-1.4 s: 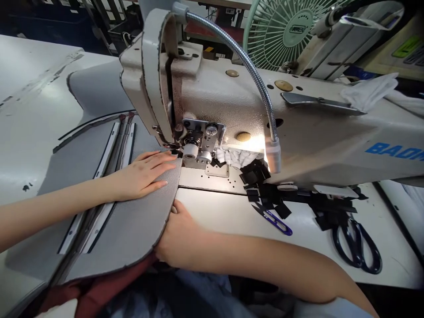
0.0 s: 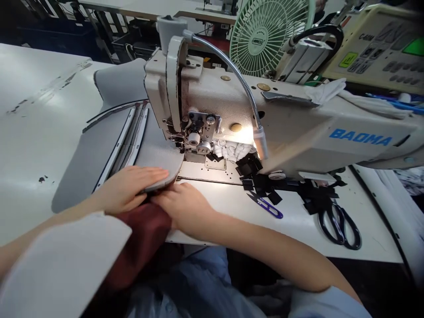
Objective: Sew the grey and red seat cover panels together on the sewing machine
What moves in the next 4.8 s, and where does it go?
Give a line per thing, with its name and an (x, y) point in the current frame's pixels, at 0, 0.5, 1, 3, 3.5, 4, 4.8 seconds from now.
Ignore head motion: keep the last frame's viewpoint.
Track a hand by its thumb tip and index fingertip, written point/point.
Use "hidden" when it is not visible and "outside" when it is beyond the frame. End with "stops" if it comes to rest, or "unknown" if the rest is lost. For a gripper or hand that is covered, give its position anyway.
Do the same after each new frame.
grey seat cover panel with white strips: (123, 141) (128, 144) (128, 140) (135, 122) stops
red seat cover panel with grey backing: (123, 252) (141, 250) (142, 235) (121, 204) (151, 260) (216, 238) (200, 235)
left hand: (147, 188)/(169, 174) (150, 195)/(170, 191) (155, 186)/(174, 182) (135, 229)/(152, 209) (147, 185)/(158, 176) (188, 197)/(205, 202) (150, 185)/(168, 173)
right hand: (162, 208)/(157, 205) (170, 219)/(161, 209) (173, 205)/(169, 203) (178, 168)/(180, 165) unknown

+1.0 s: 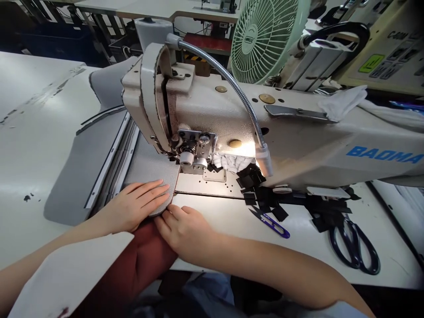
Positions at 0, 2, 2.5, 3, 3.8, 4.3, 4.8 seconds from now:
grey seat cover panel with white strips: (116, 155) (123, 134) (124, 135) (124, 136) (123, 136) (123, 132) (124, 129)
red seat cover panel with grey backing: (129, 265) (108, 226) outside (213, 268) (196, 260) (183, 271) (129, 287)
left hand: (147, 204)/(168, 198) (125, 253)/(143, 228) (118, 232)/(142, 205) (179, 226)/(199, 226) (141, 203)/(161, 188) (141, 199)/(161, 179) (134, 199)/(155, 186)
right hand: (165, 227)/(162, 223) (172, 182)/(175, 178) unknown

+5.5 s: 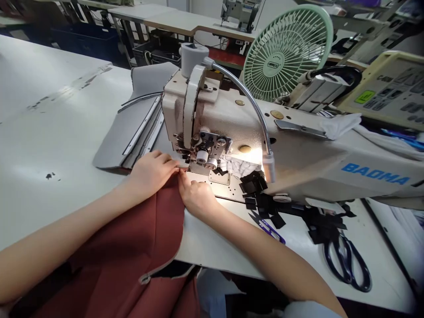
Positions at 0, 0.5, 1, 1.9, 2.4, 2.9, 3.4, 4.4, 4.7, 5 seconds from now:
grey seat cover panel with white strips: (144, 128) (143, 132) (144, 134) (130, 110) (126, 116) (128, 115) (114, 127) (114, 132) (85, 145) (99, 137)
red seat cover panel with grey backing: (129, 252) (132, 245) (135, 249) (126, 238) (123, 236) (121, 240) (119, 248) (124, 251) (127, 257) (130, 246)
left hand: (175, 164)/(176, 162) (180, 165)/(179, 166) (182, 166)/(183, 166) (148, 165)/(145, 172) (154, 172)/(178, 163) (169, 177)/(183, 171) (173, 181)/(176, 178) (127, 173)/(145, 177) (165, 203)/(165, 207) (157, 191)/(179, 177)
right hand: (186, 189)/(179, 176) (189, 185)/(184, 172) (186, 187)/(181, 175) (177, 200)/(172, 180) (179, 195)/(172, 180) (176, 205)/(172, 180) (170, 215)/(167, 190) (167, 248)/(146, 227) (160, 239)/(152, 229) (165, 252)/(159, 228)

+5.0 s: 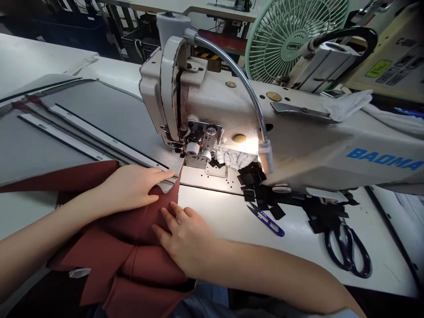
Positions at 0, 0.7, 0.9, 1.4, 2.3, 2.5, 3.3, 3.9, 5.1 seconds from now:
grey seat cover panel with white strips: (83, 133) (88, 133) (89, 133) (89, 133) (90, 130) (91, 129) (90, 128) (93, 127) (99, 124)
red seat cover panel with grey backing: (126, 243) (137, 228) (137, 228) (137, 228) (137, 230) (138, 228) (140, 226) (148, 220) (158, 226)
left hand: (152, 187)/(174, 171) (165, 178)/(180, 164) (165, 178)/(180, 168) (164, 178)/(181, 168) (163, 175)/(178, 165) (164, 176)/(180, 165) (166, 175)/(177, 167) (171, 167)/(178, 164) (166, 179)/(174, 179)
right hand: (163, 247)/(156, 224) (165, 226)/(158, 208) (166, 225)/(157, 209) (166, 226)/(157, 209) (164, 226)/(157, 209) (162, 225)/(157, 208) (164, 213)/(155, 195) (171, 197)/(162, 188) (174, 198)/(166, 189)

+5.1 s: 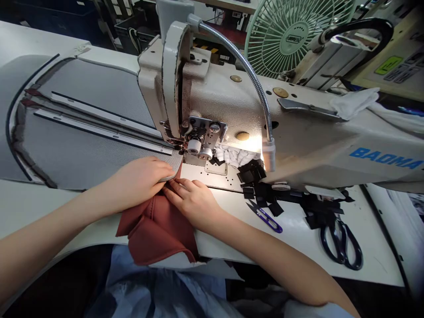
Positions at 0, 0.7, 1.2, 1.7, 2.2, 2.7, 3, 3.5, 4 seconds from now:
grey seat cover panel with white strips: (93, 119) (94, 105) (91, 106) (98, 108) (94, 109) (96, 103) (96, 104) (96, 98) (89, 101)
red seat cover panel with grey backing: (158, 225) (169, 215) (172, 223) (235, 217) (220, 223) (187, 237) (184, 231) (179, 227) (175, 226)
left hand: (165, 177)/(173, 178) (176, 158)/(178, 162) (163, 214)/(173, 212) (190, 254)/(197, 228) (157, 203)/(163, 177) unknown
right hand: (173, 197)/(165, 188) (177, 174)/(174, 171) (181, 170)/(177, 164) (181, 173)/(177, 170) (180, 175)/(178, 174) (183, 185)/(174, 177) (184, 186)/(173, 178) (186, 175)/(178, 166) (184, 175)/(174, 165)

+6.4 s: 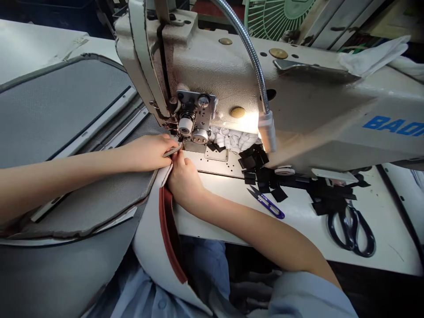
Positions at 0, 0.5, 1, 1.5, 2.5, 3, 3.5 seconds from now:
grey seat cover panel with white strips: hidden (87, 150) (53, 163) (75, 167) (91, 150) (98, 145) (96, 146)
red seat cover panel with grey backing: (162, 234) (164, 230) (146, 216) (156, 199) (170, 177) (173, 172) hidden
right hand: (171, 176)/(169, 165) (170, 174)/(171, 169) (151, 201)/(145, 185) unknown

